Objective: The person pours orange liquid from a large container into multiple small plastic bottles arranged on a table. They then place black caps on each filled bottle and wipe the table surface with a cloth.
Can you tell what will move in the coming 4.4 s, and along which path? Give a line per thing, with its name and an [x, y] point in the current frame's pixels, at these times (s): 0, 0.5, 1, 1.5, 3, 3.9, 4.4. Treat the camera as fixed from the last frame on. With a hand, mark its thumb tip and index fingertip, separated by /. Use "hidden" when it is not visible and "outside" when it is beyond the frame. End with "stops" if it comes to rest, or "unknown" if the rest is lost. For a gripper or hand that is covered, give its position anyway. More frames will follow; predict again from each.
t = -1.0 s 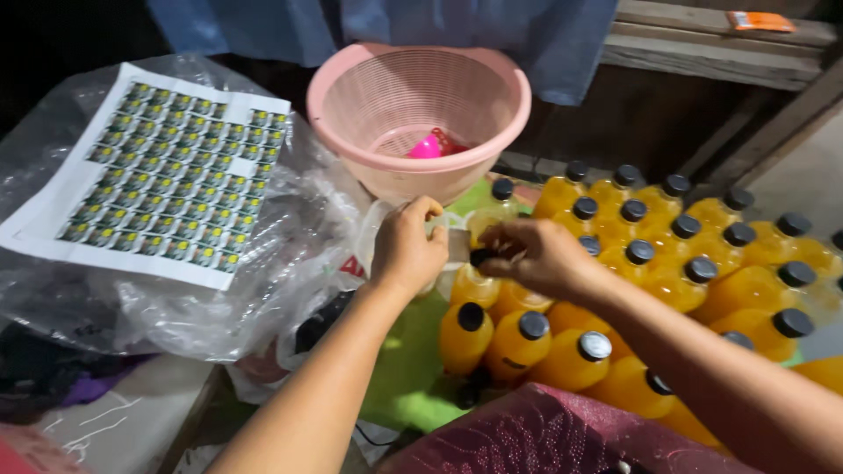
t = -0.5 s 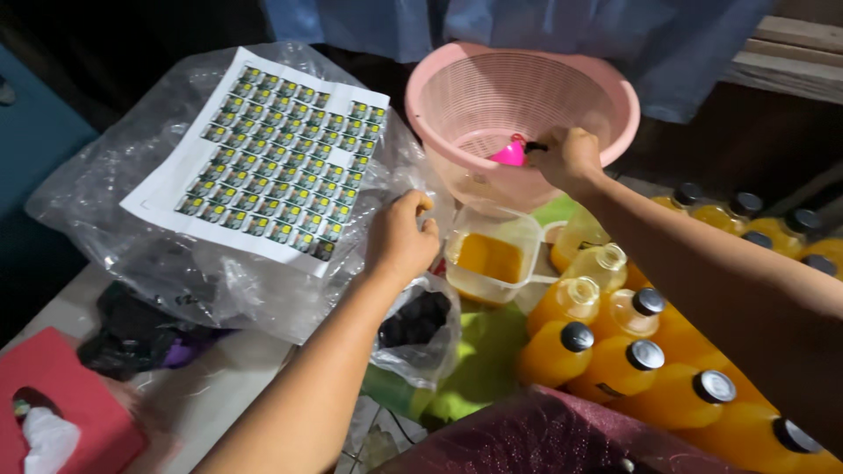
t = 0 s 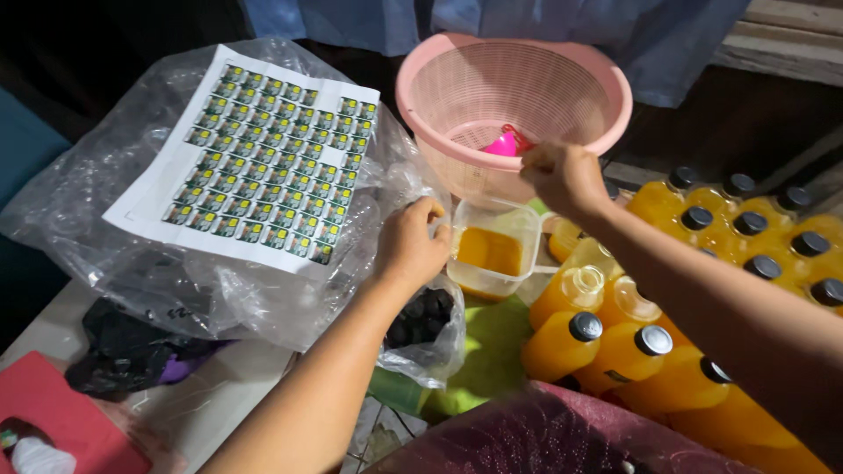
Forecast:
left hand: [445, 227]/[439, 219] [493, 286]/[487, 285] [509, 302]/[505, 299] [527, 304]/[523, 301] outside outside outside
right hand: [529, 174]/[526, 165] [542, 411]/[540, 403] [531, 424]/[530, 408] [536, 427]/[532, 401] outside outside outside

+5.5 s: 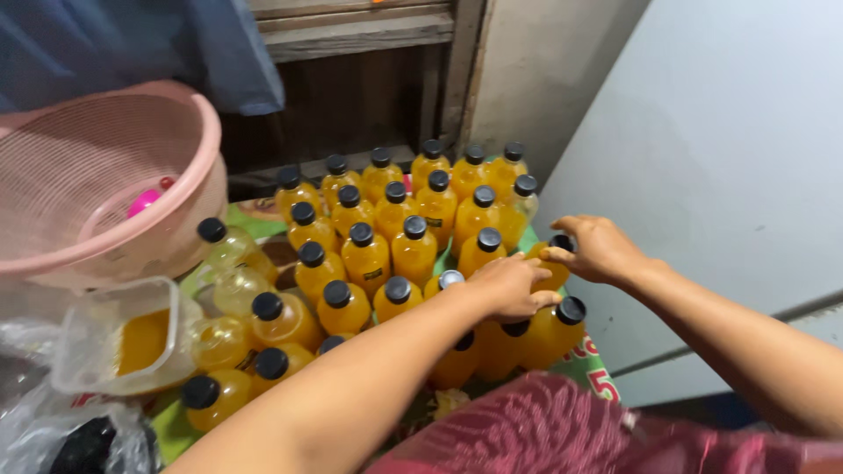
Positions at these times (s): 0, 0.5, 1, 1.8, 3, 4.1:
black bottle cap: [296, 416] [296, 416] [296, 416] [307, 412] [223, 317] [236, 309]
left hand: [559, 297]/[549, 271] [230, 256]/[222, 244] [108, 345]/[98, 332] [129, 416]/[129, 396] [243, 340]/[224, 309] [224, 349]/[211, 308]
right hand: [545, 253]/[554, 226] [378, 239]/[376, 207] [157, 321]/[156, 302] [302, 442]/[310, 422] [211, 332]/[208, 316] [240, 285]/[234, 252]

